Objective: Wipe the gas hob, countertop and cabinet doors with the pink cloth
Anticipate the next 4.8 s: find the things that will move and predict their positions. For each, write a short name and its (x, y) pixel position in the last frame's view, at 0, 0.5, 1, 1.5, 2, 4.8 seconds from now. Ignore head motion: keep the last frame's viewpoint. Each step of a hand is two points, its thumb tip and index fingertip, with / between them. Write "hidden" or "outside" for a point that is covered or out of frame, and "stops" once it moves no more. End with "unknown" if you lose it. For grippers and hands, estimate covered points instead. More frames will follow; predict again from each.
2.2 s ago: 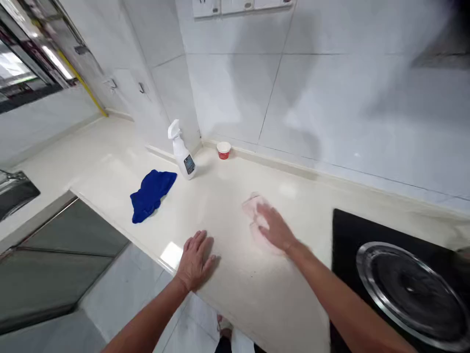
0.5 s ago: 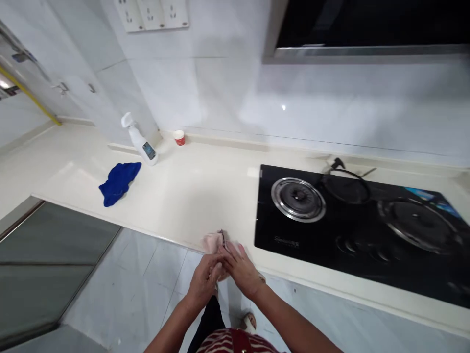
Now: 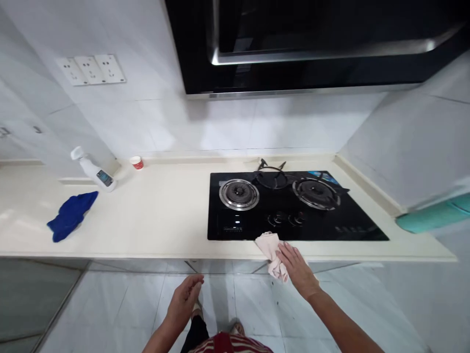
pink cloth: (275, 255) (349, 252) (213, 257) (232, 234) (234, 231) (217, 181)
left hand: (201, 284)/(203, 280) (213, 284)/(215, 281) (203, 281)/(204, 276) (211, 242)/(210, 226) (244, 242)/(245, 225) (217, 180)/(218, 175)
right hand: (290, 267)/(275, 252) (343, 247)/(360, 249) (213, 274)/(217, 265) (250, 221)/(257, 214) (266, 233)/(268, 231) unknown

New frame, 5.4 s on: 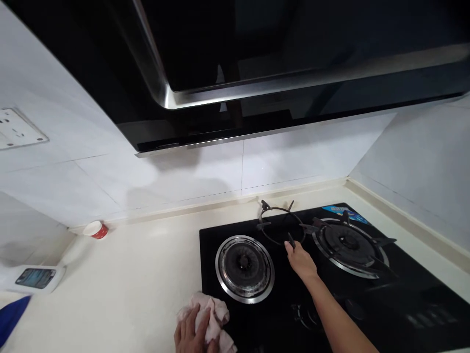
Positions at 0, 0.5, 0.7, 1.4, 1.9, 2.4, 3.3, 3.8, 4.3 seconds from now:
pink cloth: (209, 320) (215, 324) (220, 314) (280, 296) (280, 272) (284, 304) (199, 279) (217, 248) (249, 241)
left hand: (205, 337)/(209, 311) (211, 327)/(210, 306) (221, 321)/(214, 297) (177, 299)/(177, 286) stops
right hand: (287, 242)/(290, 244) (287, 254)/(293, 248) (243, 311)/(236, 295) (273, 293)/(268, 280) (264, 250)/(259, 250) (264, 272)/(265, 265) (206, 276)/(201, 268) (214, 246)/(211, 245) (253, 236)/(255, 235)

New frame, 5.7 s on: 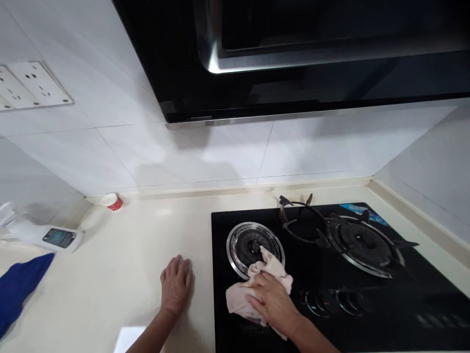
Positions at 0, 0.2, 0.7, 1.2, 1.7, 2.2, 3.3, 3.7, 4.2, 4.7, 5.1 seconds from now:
pink cloth: (256, 288) (267, 292) (284, 281) (280, 301) (249, 309) (210, 287) (261, 227) (239, 219) (212, 252) (257, 297) (273, 292)
right hand: (247, 296)/(251, 297) (275, 279)/(279, 284) (266, 229)/(260, 226) (267, 249)/(267, 241) (264, 306)/(263, 278) (218, 286)/(222, 260) (271, 229)/(276, 232) (236, 222)/(248, 219) (222, 260)/(224, 248) (279, 304)/(267, 282) (282, 268)/(284, 253)

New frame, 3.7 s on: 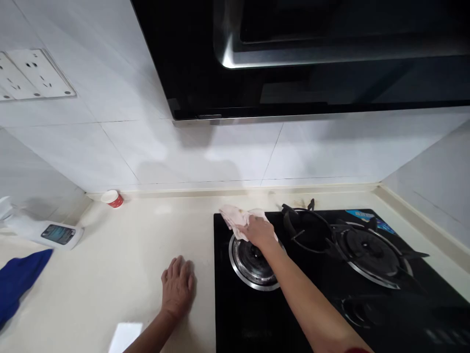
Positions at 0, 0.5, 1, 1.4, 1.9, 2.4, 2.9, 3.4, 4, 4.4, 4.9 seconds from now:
pink cloth: (242, 222) (214, 254) (260, 303) (276, 299) (292, 280) (287, 307) (268, 311) (251, 300) (293, 294) (262, 308) (212, 285)
right hand: (240, 225)/(252, 222) (225, 264)/(227, 251) (283, 311)/(271, 287) (287, 274)/(289, 259) (264, 234)/(260, 227) (258, 299)/(270, 272) (236, 292)/(237, 273) (251, 282)/(253, 283) (303, 265)/(302, 259) (263, 302)/(267, 289) (208, 271)/(210, 262)

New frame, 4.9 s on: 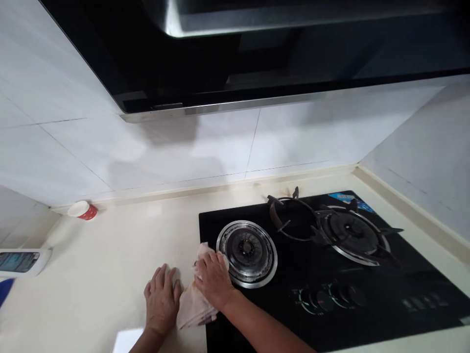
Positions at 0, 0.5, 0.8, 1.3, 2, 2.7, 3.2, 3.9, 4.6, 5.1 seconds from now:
pink cloth: (200, 292) (224, 312) (258, 313) (202, 277) (274, 295) (271, 326) (271, 326) (271, 326) (271, 326) (271, 339)
black pronged burner grate: (294, 218) (294, 218) (294, 218) (294, 218) (294, 218) (294, 218) (295, 217) (272, 233) (248, 252) (248, 250)
left hand: (174, 282)/(174, 271) (173, 279)/(173, 268) (174, 278)/(173, 267) (172, 279)/(172, 267) (174, 278)/(175, 266) (178, 290)/(170, 275) (178, 294)/(170, 279) (179, 297)/(172, 282) stops
right hand: (195, 278)/(197, 268) (230, 278)/(228, 276) (269, 290)/(263, 282) (185, 295)/(179, 280) (252, 295)/(254, 282) (316, 263)/(310, 251) (310, 233)/(304, 234) unknown

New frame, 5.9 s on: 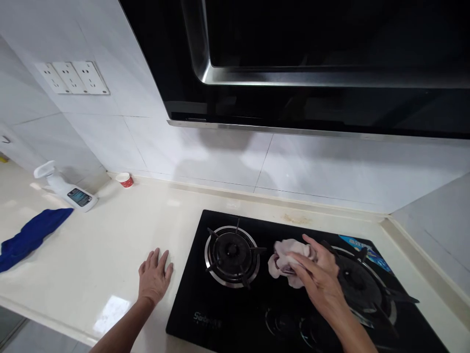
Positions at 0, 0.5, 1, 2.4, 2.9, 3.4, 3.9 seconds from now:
pink cloth: (289, 262) (262, 257) (280, 270) (294, 249) (292, 282) (280, 294) hidden
right hand: (295, 261)/(288, 253) (256, 256)/(252, 238) (277, 255)/(282, 244) (284, 249)/(292, 237) (288, 295)/(286, 267) (281, 298)/(268, 294) unknown

